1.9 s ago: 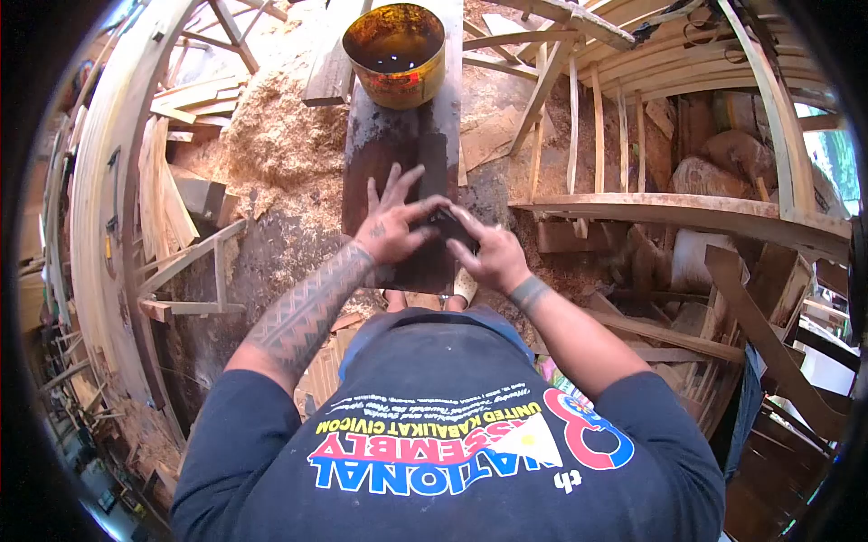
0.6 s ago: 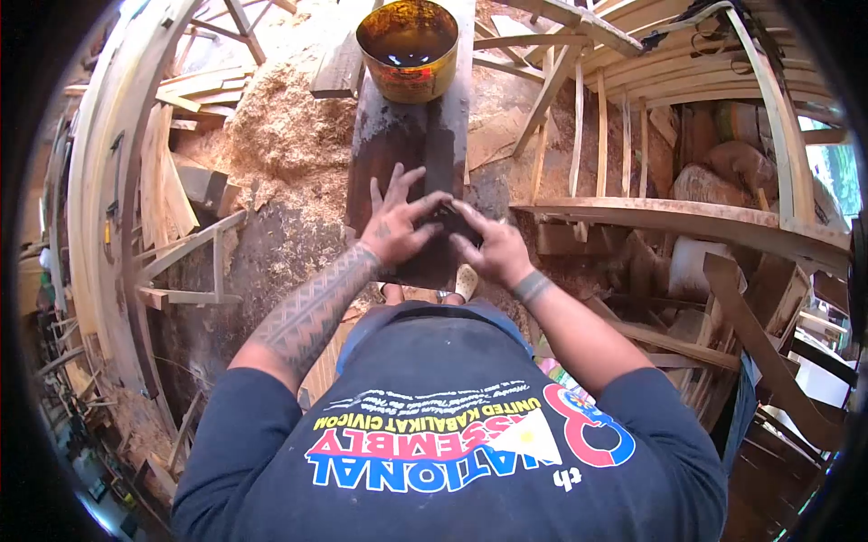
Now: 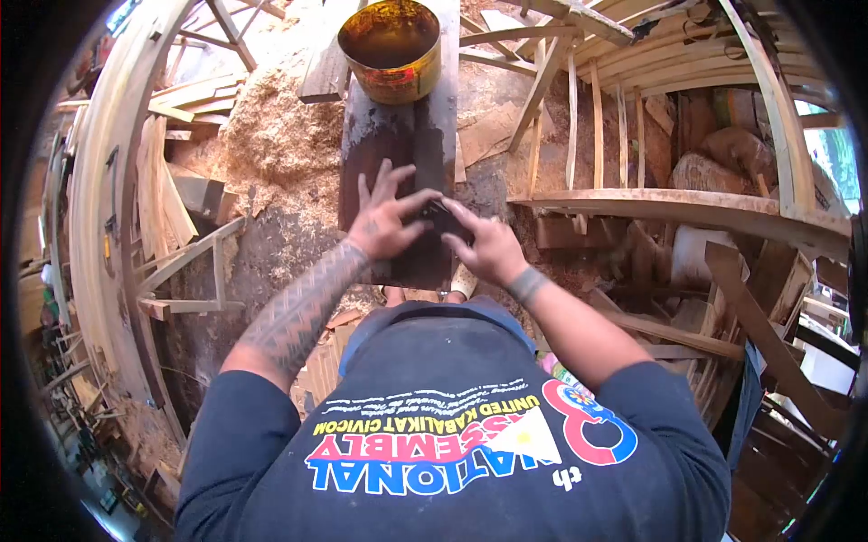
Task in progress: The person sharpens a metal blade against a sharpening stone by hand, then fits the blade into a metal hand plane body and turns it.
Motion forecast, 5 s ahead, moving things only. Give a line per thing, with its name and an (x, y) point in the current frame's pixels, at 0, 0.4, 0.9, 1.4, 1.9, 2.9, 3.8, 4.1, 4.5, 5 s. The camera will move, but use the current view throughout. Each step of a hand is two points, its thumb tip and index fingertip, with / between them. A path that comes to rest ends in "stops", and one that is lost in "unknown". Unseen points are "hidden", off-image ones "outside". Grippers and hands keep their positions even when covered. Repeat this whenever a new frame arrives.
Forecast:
dark metal blade holder with blades: (445, 221) (440, 212) (434, 188) (438, 197) (440, 203) (444, 218) (424, 179) (419, 178) (426, 198) (416, 182)
left hand: (423, 228)/(433, 198) (421, 225)/(428, 193) (416, 198)/(421, 167) (422, 207)/(427, 177) (422, 213)/(428, 183) (426, 228)/(433, 193) (408, 185)/(411, 155) (404, 187)/(408, 157) (408, 205)/(413, 175) (402, 192)/(403, 160)
right hand: (447, 239)/(444, 197) (443, 233)/(440, 192) (434, 207)/(431, 170) (440, 217)/(441, 179) (442, 222)/(440, 184) (446, 236)/(444, 197) (423, 198)/(423, 161) (421, 199)/(421, 162) (428, 219)/(424, 180) (419, 203)/(416, 163)

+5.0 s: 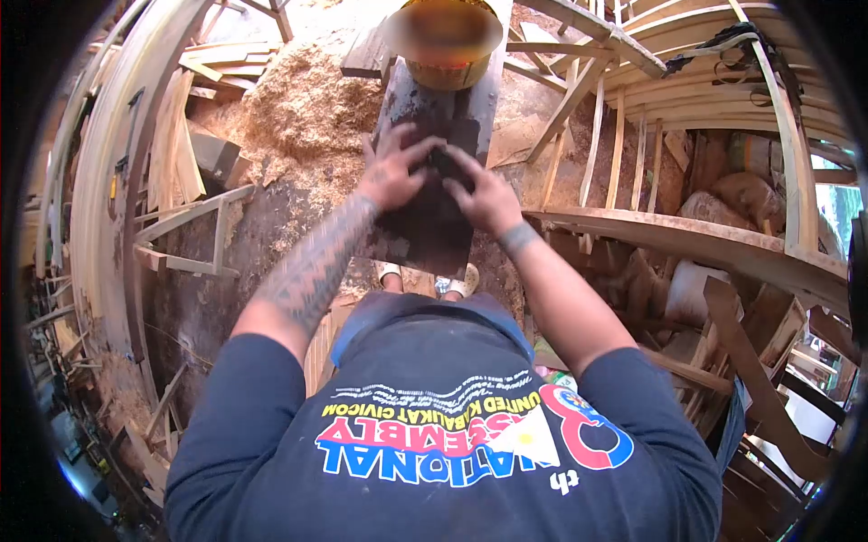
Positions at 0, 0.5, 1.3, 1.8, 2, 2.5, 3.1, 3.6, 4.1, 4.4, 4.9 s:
dark metal blade holder with blades: (449, 167) (466, 207) (464, 165) (475, 219) (466, 174) (462, 174) (466, 200) (459, 183) (459, 189) (447, 162) (456, 170)
left hand: (432, 174)/(439, 143) (447, 214)/(458, 183) (445, 168)/(454, 140) (454, 227)/(464, 193) (447, 178)/(456, 149) (447, 180)/(454, 152) (447, 205)/(454, 174) (441, 190)/(445, 160) (438, 198)/(442, 166) (429, 167)/(433, 137) (441, 175)/(447, 144)
right hand: (449, 187)/(453, 148) (466, 224)/(468, 184) (461, 180)/(465, 144) (473, 237)/(474, 198) (464, 193)/(470, 156) (463, 192)/(466, 157) (462, 209)/(464, 169) (458, 200)/(460, 163) (456, 208)/(456, 169) (447, 188)/(448, 146) (462, 194)/(463, 155)

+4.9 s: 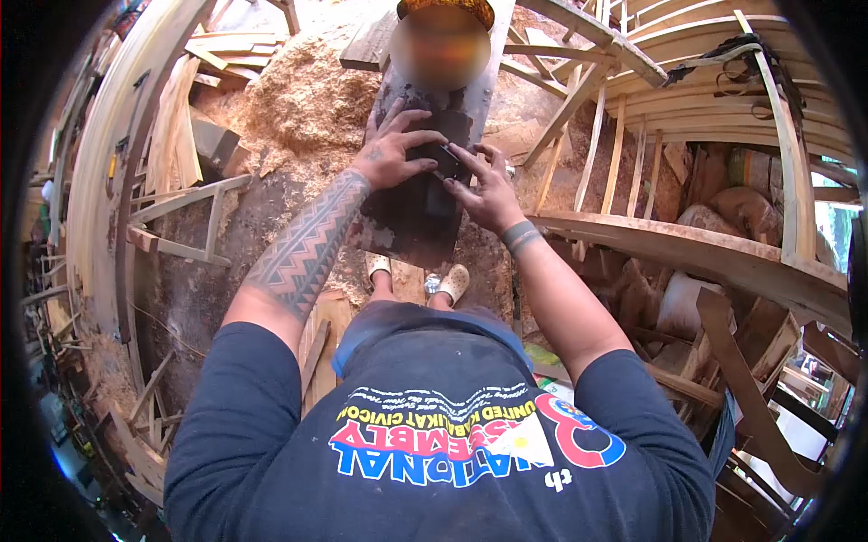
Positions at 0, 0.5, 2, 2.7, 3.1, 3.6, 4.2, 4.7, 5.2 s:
dark metal blade holder with blades: (445, 161) (446, 197) (450, 189) (448, 197) (438, 163) (441, 189) (444, 192) (448, 160) (452, 200)
left hand: (430, 167)/(438, 136) (431, 208)/(438, 177) (432, 198)/(439, 172) (434, 202)/(441, 176) (423, 173)/(429, 146) (428, 198)/(433, 172) (429, 201)/(436, 174) (433, 169)/(440, 144) (435, 206)/(443, 181)
right hand: (449, 185)/(453, 147) (452, 220)/(452, 182) (452, 215)/(454, 174) (456, 217)/(457, 179) (441, 190)/(446, 150) (449, 212)/(448, 176) (451, 212)/(452, 176) (451, 181)/(457, 148) (458, 217)/(461, 179)

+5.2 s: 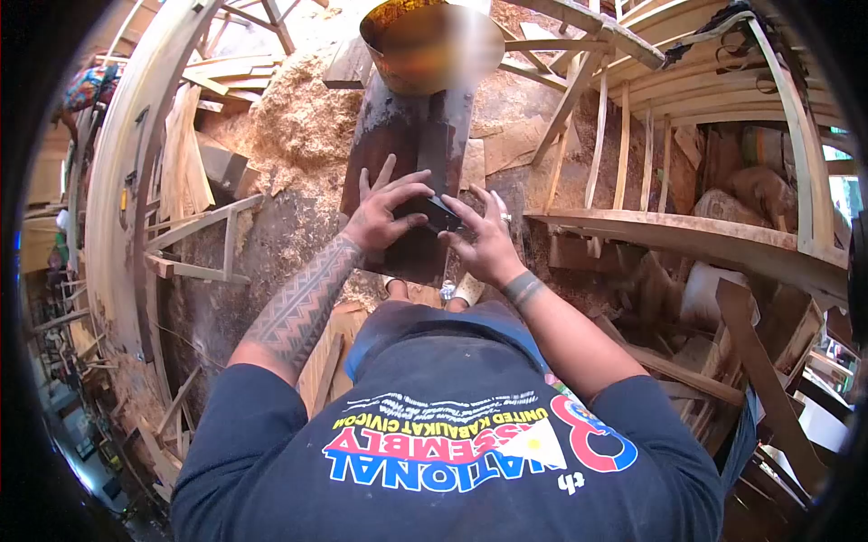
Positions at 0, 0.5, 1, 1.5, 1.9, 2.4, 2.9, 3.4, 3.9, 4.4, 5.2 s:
dark metal blade holder with blades: (438, 214) (424, 173) (433, 203) (418, 170) (423, 172) (449, 246) (439, 269) (434, 279) (449, 280) (449, 282) (443, 283)
left hand: (422, 221)/(428, 195) (413, 188)/(417, 160) (421, 214)/(424, 186) (408, 180)/(410, 154) (406, 165)/(408, 155) (422, 227)/(437, 220) (421, 288)/(411, 221) (452, 328)/(417, 225) (402, 240)/(420, 232) (409, 248)/(422, 238) (406, 261)/(417, 237)
right hand: (444, 231)/(444, 192) (431, 197)/(431, 161) (440, 224)/(442, 189) (426, 191)/(430, 156) (427, 188)/(433, 161) (474, 245)/(444, 246) (480, 272)/(431, 267) (475, 285)/(433, 263) (485, 282)/(439, 270) (486, 282)/(437, 272) (478, 286)/(432, 272)

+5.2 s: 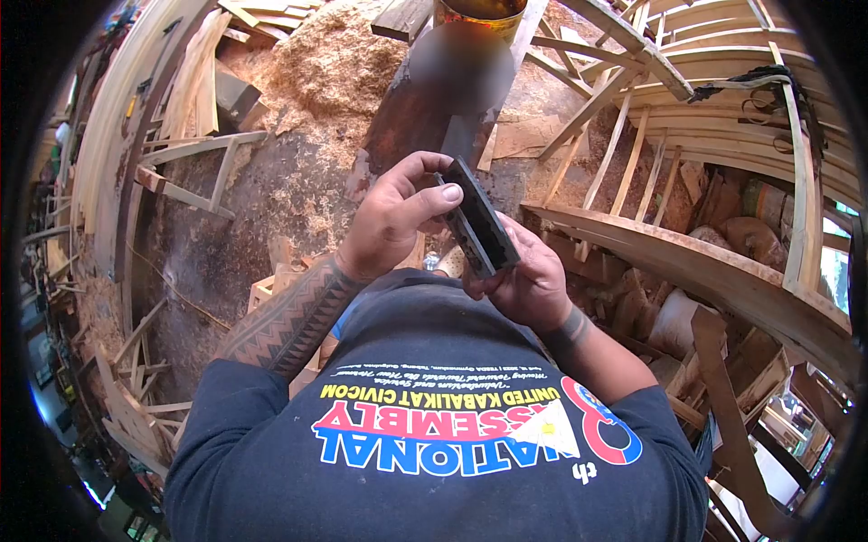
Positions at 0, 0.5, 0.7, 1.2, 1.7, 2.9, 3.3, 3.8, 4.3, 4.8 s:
dark metal blade holder with blades: (476, 218) (460, 220) (459, 219) (456, 219) (428, 198) (455, 203) (466, 204) (469, 190) (476, 193) (486, 187)
left hand: (446, 188)/(457, 172) (453, 183)/(457, 174) (453, 181)/(457, 173) (449, 184)/(456, 174) (441, 187)/(451, 182) (465, 219)/(458, 202) (473, 227)/(469, 207) (487, 214)/(486, 196) (484, 219)/(492, 214) (486, 194)/(496, 193)
right hand: (514, 225)/(466, 207) (488, 235)/(455, 208) (489, 232)/(457, 205) (484, 232)/(455, 207) (459, 236)/(469, 222) (446, 241)/(441, 245) (440, 243)/(442, 258) (464, 226)/(456, 223) (467, 250)/(473, 241) (493, 242)/(502, 231)

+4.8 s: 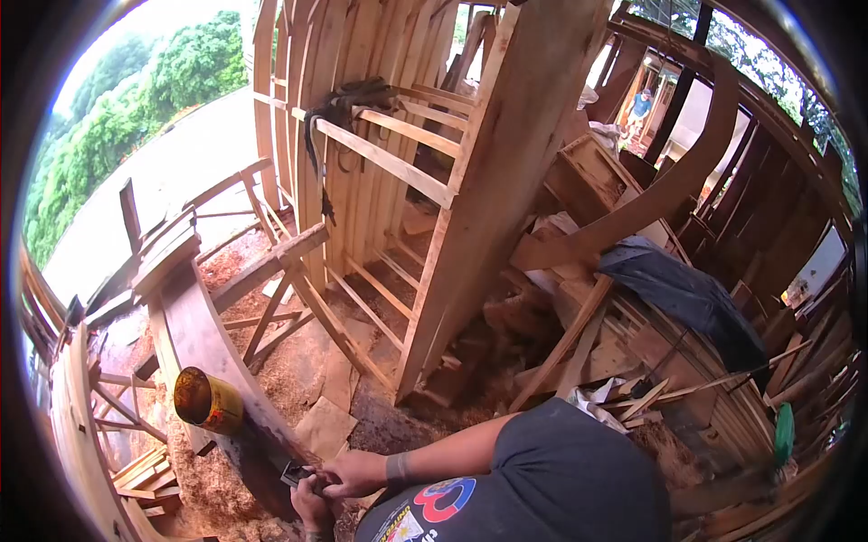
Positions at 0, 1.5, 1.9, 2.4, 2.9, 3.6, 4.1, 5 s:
dark metal blade holder with blades: (301, 478) (335, 486) (343, 488) (333, 493) (328, 473) (320, 472) (316, 473) (316, 490)
left hand: (308, 478)/(312, 471) (340, 480)/(342, 482) (348, 483)/(352, 483) (334, 490)/(339, 487) (331, 476)/(337, 472) (328, 471)/(331, 463) (288, 467)/(311, 452) (289, 475)/(308, 458)
right hand: (332, 492)/(333, 481) (346, 477)/(347, 466) (355, 483)/(357, 469) (351, 478)/(352, 471) (333, 466)/(320, 447) (345, 496)/(293, 449) (341, 504)/(280, 438) (343, 511)/(275, 470)

